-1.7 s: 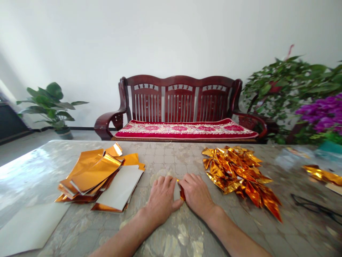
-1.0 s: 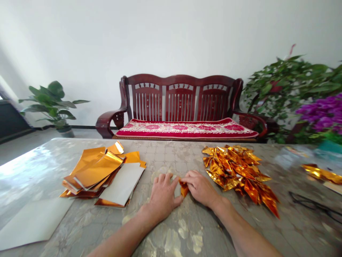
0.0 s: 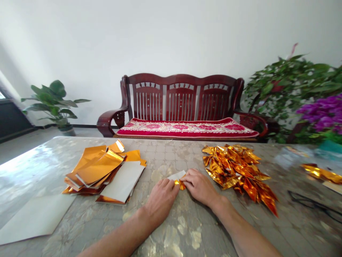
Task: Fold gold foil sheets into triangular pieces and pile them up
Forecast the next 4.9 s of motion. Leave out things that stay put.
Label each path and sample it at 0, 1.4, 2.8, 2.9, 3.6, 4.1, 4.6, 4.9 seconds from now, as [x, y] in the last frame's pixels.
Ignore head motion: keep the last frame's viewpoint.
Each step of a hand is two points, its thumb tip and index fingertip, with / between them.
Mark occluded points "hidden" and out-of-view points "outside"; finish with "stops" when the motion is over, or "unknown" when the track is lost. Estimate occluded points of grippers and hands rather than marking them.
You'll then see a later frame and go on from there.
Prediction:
left hand: [175, 193]/[178, 191] [176, 197]/[184, 191] [178, 190]/[182, 191] [178, 186]/[180, 189] [175, 184]/[172, 174] [175, 186]/[172, 175] [175, 183]/[174, 179] [174, 181]/[175, 183]
right hand: [185, 181]/[180, 183] [183, 176]/[183, 178] [186, 176]/[183, 179] [187, 177]/[184, 180] [186, 179]/[179, 173] [186, 180]/[181, 176] [186, 180]/[181, 177] [185, 180]/[183, 182]

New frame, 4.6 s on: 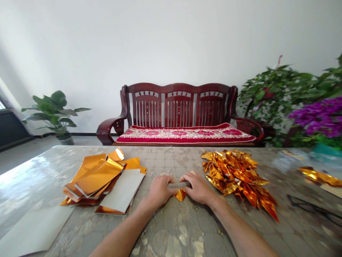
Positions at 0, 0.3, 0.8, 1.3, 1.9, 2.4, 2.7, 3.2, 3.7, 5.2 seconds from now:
small folded gold foil sheet: [180, 191] [180, 194] [181, 194] [182, 193] [182, 193] [181, 193] [181, 193] [181, 196] [178, 189] [173, 185]
left hand: [175, 191]/[174, 187] [174, 189]/[176, 191] [176, 194]/[176, 196] [175, 195]/[178, 193] [174, 194]/[178, 193] [177, 195]/[175, 199] [176, 190]/[174, 188] [175, 194]/[173, 194] [174, 190]/[176, 188] [174, 186]/[177, 186]
right hand: [187, 187]/[182, 185] [186, 187]/[183, 189] [185, 188]/[183, 192] [187, 187]/[184, 190] [192, 186]/[190, 191] [187, 187]/[191, 192] [186, 188]/[189, 188] [187, 190]/[188, 189] [184, 186]/[185, 190] [181, 185]/[179, 189]

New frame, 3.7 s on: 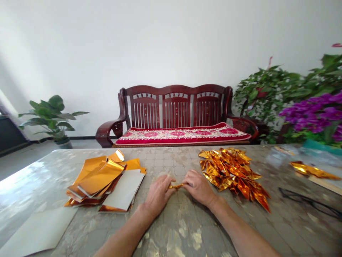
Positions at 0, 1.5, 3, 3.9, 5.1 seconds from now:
left hand: [173, 187]/[175, 186] [173, 183]/[176, 183] [175, 181]/[176, 185] stops
right hand: [182, 183]/[183, 187] [179, 182]/[178, 185] [180, 185]/[173, 176] [181, 186]/[172, 178] [181, 185]/[173, 179]

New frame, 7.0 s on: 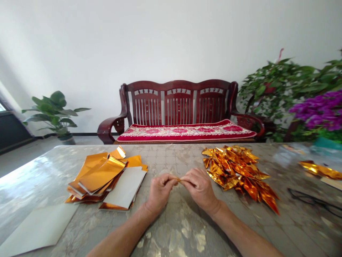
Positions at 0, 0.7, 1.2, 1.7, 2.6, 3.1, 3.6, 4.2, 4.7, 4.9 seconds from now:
small folded gold foil sheet: [178, 180] [179, 180] [180, 173] [183, 182] [182, 189] [182, 189] [182, 188] [178, 179] stops
left hand: [175, 180]/[178, 183] [176, 179]/[177, 182] [175, 180]/[176, 183] [182, 185]/[182, 180] [177, 175]/[177, 182] [180, 181]/[178, 184] [180, 181]/[177, 183] [172, 175]/[169, 174] [172, 177]/[171, 179] [173, 178]/[173, 180]
right hand: [181, 179]/[181, 181] [183, 178]/[183, 179] [184, 172]/[184, 178] [184, 175]/[187, 184] [183, 178]/[183, 186] [183, 179]/[183, 187] [182, 181]/[182, 187] [184, 177]/[183, 180] [186, 176]/[184, 171] [186, 175]/[184, 170]

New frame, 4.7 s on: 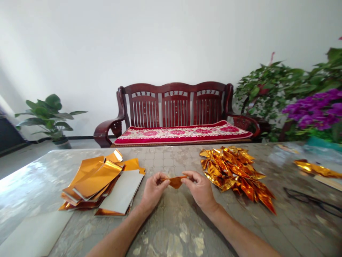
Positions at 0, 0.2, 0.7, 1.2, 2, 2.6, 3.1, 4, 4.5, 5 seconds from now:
left hand: [170, 180]/[168, 182] [170, 181]/[171, 182] [168, 180]/[170, 183] [168, 180]/[169, 183] [168, 180]/[169, 183] [173, 184]/[174, 183] [169, 183]/[172, 185] [168, 188]/[172, 189] [169, 186]/[172, 190] [171, 187]/[176, 190]
right hand: [183, 178]/[182, 173] [183, 178]/[182, 172] [184, 177]/[181, 174] [184, 176]/[181, 174] [182, 178]/[181, 175] [185, 181]/[183, 178] [186, 182]/[181, 182] [187, 184]/[176, 185] [184, 186]/[180, 190] [182, 187]/[177, 189]

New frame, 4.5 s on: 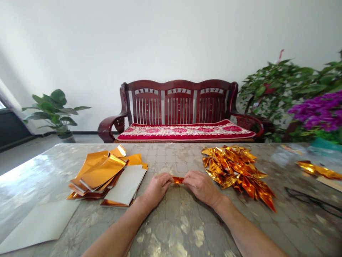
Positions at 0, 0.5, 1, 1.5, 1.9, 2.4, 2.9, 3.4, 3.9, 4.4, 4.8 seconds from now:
left hand: [171, 182]/[174, 185] [173, 182]/[178, 185] [176, 182]/[180, 183] [176, 183]/[182, 182] [174, 179]/[179, 179] [175, 182]/[179, 182] [174, 180]/[177, 183] [175, 179]/[178, 181] [175, 182]/[179, 183] [175, 181]/[178, 182] [169, 186]/[176, 174]
right hand: [186, 182]/[182, 185] [184, 182]/[179, 185] [184, 181]/[179, 183] [184, 182]/[178, 183] [184, 181]/[178, 181] [181, 183]/[177, 184] [182, 181]/[179, 183] [182, 180]/[179, 182] [182, 181]/[177, 182] [182, 181]/[176, 181] [186, 181]/[176, 178]

